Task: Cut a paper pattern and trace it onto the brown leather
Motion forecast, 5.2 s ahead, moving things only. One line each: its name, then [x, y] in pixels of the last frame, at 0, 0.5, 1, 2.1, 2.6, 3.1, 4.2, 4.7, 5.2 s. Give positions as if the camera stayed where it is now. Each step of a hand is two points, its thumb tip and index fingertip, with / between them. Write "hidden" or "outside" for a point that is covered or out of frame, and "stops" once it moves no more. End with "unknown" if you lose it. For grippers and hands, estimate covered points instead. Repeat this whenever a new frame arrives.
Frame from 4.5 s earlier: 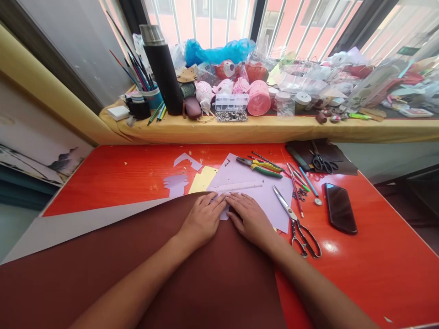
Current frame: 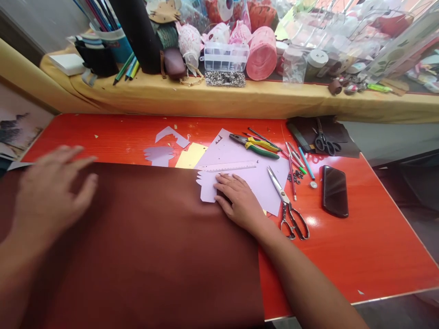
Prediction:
brown leather sheet: [130, 239] [118, 234] [116, 245] [123, 235] stops
left hand: [111, 183]/[115, 159] [177, 269]/[187, 235] [185, 256]/[191, 231] [210, 205]/[216, 192] [210, 205]/[218, 192] [209, 201]/[215, 189] [209, 196]/[218, 186] stops
right hand: [217, 195]/[211, 187] [217, 195]/[211, 187] [218, 195]/[211, 188] [240, 180]/[234, 178] [224, 197]/[215, 191] [221, 197]/[212, 191] [221, 196]/[213, 184] stops

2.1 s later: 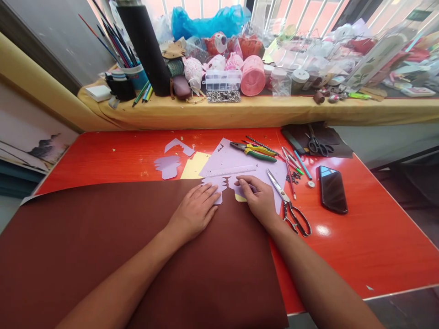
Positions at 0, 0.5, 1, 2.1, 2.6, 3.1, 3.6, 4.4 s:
left hand: [216, 206]/[221, 194] [216, 205]/[222, 193] [215, 202]/[219, 191] [214, 197]/[222, 188] stops
right hand: [241, 180]/[236, 179] [227, 196]/[219, 191] [225, 197]/[216, 192] [225, 197]/[217, 186] [226, 194]/[218, 183] [225, 196]/[217, 185] [225, 195]/[215, 181] [228, 191]/[220, 184]

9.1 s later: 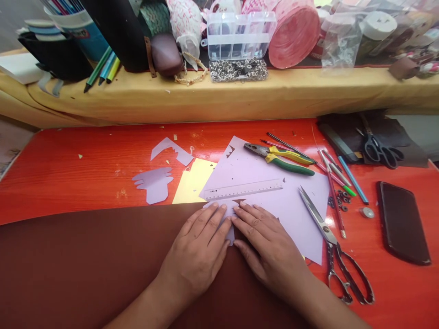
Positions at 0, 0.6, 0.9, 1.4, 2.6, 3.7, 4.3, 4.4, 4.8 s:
purple paper pattern cutout: [230, 218] [231, 218] [228, 220] [228, 222] [226, 225] [227, 226] [225, 228] [224, 228] [228, 228]
right hand: [241, 236]/[229, 219] [261, 226]/[250, 224] [263, 233]/[251, 227] [252, 236]/[242, 231] [259, 234]/[249, 232] [290, 223]/[274, 215] [281, 229]/[269, 224] [279, 230]/[267, 225] [273, 231]/[261, 227]

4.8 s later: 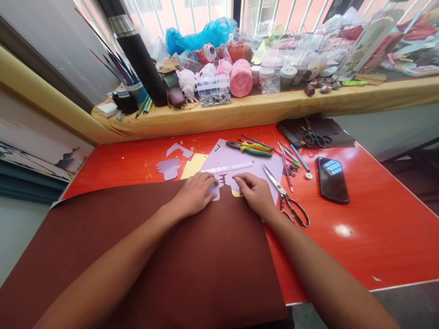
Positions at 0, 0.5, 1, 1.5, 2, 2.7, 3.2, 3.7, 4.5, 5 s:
right hand: [236, 178]/[232, 181] [233, 181]/[229, 184] [232, 182]/[227, 185] [230, 185]/[224, 185] [230, 185]/[223, 185] [239, 172]/[236, 175] [239, 172]/[236, 175] [238, 172]/[236, 175] [236, 175]/[233, 178] [235, 177]/[231, 180]

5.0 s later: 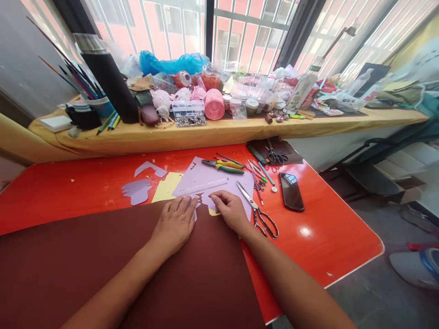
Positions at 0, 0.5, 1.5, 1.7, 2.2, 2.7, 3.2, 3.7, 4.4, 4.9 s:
light blue pen: [266, 174] [266, 174] [264, 170] [263, 169] [262, 168] [237, 187] [223, 197] [229, 214] [239, 207] [220, 204]
right hand: [211, 196]/[208, 200] [211, 193]/[209, 199] [273, 178]/[267, 175] [274, 178]/[267, 175] [267, 182]/[259, 180] [240, 197]/[230, 193] [224, 194]/[225, 193] [234, 188]/[233, 198] [242, 181]/[240, 190] [225, 179]/[224, 190]

